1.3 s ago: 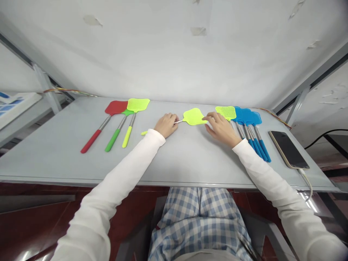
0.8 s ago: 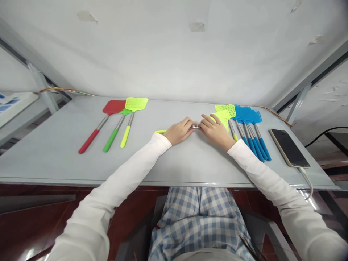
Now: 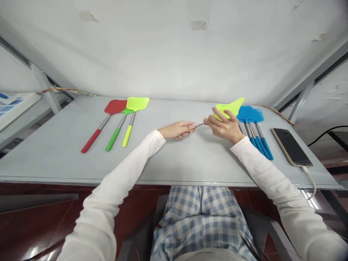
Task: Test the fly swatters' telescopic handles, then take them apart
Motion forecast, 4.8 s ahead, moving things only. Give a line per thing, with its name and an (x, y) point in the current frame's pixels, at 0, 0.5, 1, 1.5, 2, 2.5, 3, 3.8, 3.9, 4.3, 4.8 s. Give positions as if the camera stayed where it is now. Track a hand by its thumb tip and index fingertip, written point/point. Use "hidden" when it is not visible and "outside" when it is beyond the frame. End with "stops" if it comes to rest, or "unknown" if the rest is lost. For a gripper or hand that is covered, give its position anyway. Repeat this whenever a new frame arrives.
neon yellow telescopic fly swatter: (202, 124) (202, 123) (215, 117) (214, 120) (222, 114) (216, 113) (211, 116) (204, 116) (201, 117) (204, 113) (216, 116)
left hand: (198, 125)/(190, 132) (194, 125)/(191, 125) (187, 121)/(184, 127) (186, 122)/(183, 122) (178, 118)/(175, 121) (174, 118)/(172, 118) (180, 119)/(177, 118) (173, 118)/(170, 117) (170, 117)/(166, 118) (164, 113)/(157, 118) (173, 112)/(167, 117)
right hand: (208, 123)/(203, 123) (200, 125)/(200, 125) (215, 115)/(213, 118) (205, 122)/(207, 122) (218, 114)/(217, 114) (220, 113)/(220, 114) (214, 116)/(213, 117) (215, 117)/(218, 118) (215, 118)/(220, 119) (227, 110)/(231, 116) (230, 107)/(231, 120)

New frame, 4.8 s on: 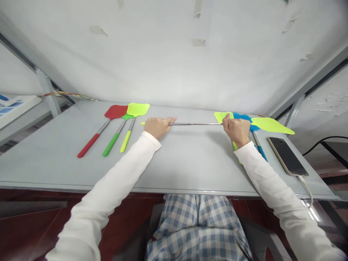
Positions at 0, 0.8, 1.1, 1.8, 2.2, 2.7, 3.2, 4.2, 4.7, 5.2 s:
neon yellow telescopic fly swatter: (214, 124) (197, 126) (189, 123) (194, 128) (201, 129) (198, 127) (194, 134) (197, 129) (202, 121) (200, 128)
left hand: (173, 119)/(166, 124) (180, 125)/(174, 129) (171, 121)/(165, 124) (188, 133)/(182, 133) (199, 136)/(199, 137) (185, 129)/(188, 128) (193, 136)/(191, 134) (188, 132)/(186, 131) (170, 126)/(166, 129) (174, 127)/(169, 131)
right hand: (227, 116)/(229, 128) (204, 128)/(203, 124) (214, 125)/(208, 121) (210, 128)/(201, 125) (214, 127)/(208, 115) (208, 128)/(203, 127) (197, 136)/(198, 135) (202, 129)/(202, 130) (219, 120)/(217, 123) (206, 129)/(208, 130)

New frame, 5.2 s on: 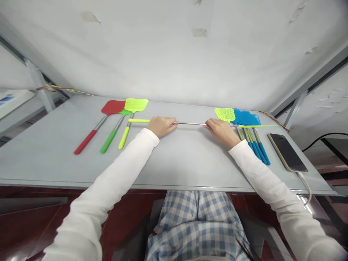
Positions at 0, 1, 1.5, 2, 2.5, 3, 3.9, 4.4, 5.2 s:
neon yellow telescopic fly swatter: (200, 124) (192, 115) (191, 118) (201, 126) (189, 122) (189, 128) (201, 118) (208, 124) (221, 128)
left hand: (173, 123)/(168, 127) (155, 116)/(153, 119) (155, 111)/(150, 116) (191, 124)/(184, 128) (184, 122)/(178, 124) (187, 125)/(182, 128) (189, 125)/(187, 126) (201, 142)/(203, 132) (141, 117)/(136, 113)
right hand: (206, 125)/(208, 125) (222, 116)/(223, 116) (224, 120)/(226, 123) (201, 127)/(204, 129) (216, 121)/(211, 118) (209, 129)/(205, 129) (220, 120)/(218, 110) (204, 124)/(206, 130) (220, 128)/(226, 128)

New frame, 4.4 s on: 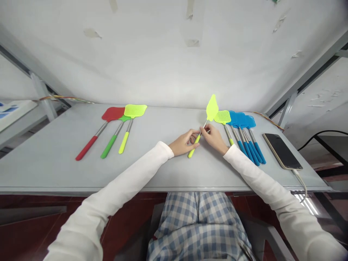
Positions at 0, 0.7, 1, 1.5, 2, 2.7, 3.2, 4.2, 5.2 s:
neon yellow telescopic fly swatter: (204, 127) (218, 130) (222, 129) stops
neon yellow telescopic fly swatter: (129, 127) (129, 126) (147, 124) (194, 132) (194, 132) (196, 132) (202, 119) (209, 123) (194, 126)
left hand: (199, 144)/(200, 134) (140, 122)/(135, 119) (149, 125)/(147, 122) (193, 135)/(192, 132) (191, 133)/(191, 132) (192, 131)/(187, 138) (177, 126)/(179, 129) (182, 128)/(178, 128) (173, 129)/(169, 130)
right hand: (200, 127)/(203, 132) (217, 130)/(223, 130) (224, 132)/(226, 124) (199, 132)/(196, 132) (197, 134)/(196, 134) (196, 132)/(194, 134) (218, 116)/(215, 116) (207, 123)/(203, 125) (205, 125)/(206, 126)

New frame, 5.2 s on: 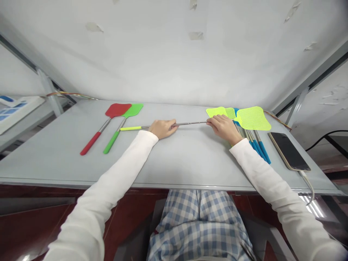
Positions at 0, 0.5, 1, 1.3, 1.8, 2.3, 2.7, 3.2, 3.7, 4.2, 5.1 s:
neon yellow telescopic fly swatter: (196, 123) (181, 116) (192, 122) (197, 127) (197, 138) (197, 125) (199, 128) (200, 131) (199, 133) (195, 133) (201, 131)
left hand: (175, 126)/(171, 127) (155, 119)/(152, 121) (159, 117)/(154, 123) (177, 123)/(171, 126) (193, 136)/(189, 136) (186, 127)/(184, 128) (180, 129)/(177, 130) (184, 128)/(180, 130) (188, 132)/(183, 132) (196, 136)/(191, 134) (192, 133)/(187, 132)
right hand: (208, 123)/(208, 123) (221, 117)/(223, 117) (221, 121)/(227, 127) (210, 125)/(216, 130) (198, 136)/(200, 139) (208, 123)/(206, 120) (209, 124)/(212, 124) (206, 127)/(209, 131) (203, 127)/(205, 132) (199, 131)/(200, 132) (198, 130)/(197, 131)

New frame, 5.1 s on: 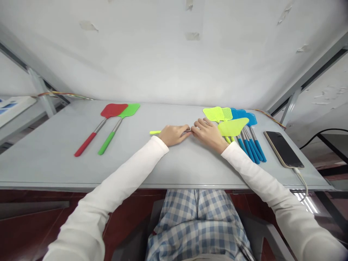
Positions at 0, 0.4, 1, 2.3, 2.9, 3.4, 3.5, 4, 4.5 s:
neon yellow telescopic fly swatter: (198, 130) (199, 131) (190, 123) (191, 130) (190, 127) (192, 120) (196, 123) (204, 121) (202, 114)
left hand: (189, 133)/(185, 132) (190, 133)/(187, 131) (182, 126)/(179, 126) (189, 131)/(185, 131) (190, 129)/(185, 130) (176, 121)/(171, 129) (181, 125)/(177, 130) (188, 128)/(181, 128) (163, 119)/(154, 123)
right hand: (195, 129)/(195, 131) (197, 129)/(197, 131) (209, 121)/(207, 114) (195, 131)/(196, 130) (196, 128)/(197, 127) (208, 119)/(206, 119) (203, 122)/(202, 122) (208, 122)/(203, 124) (225, 113)/(219, 115)

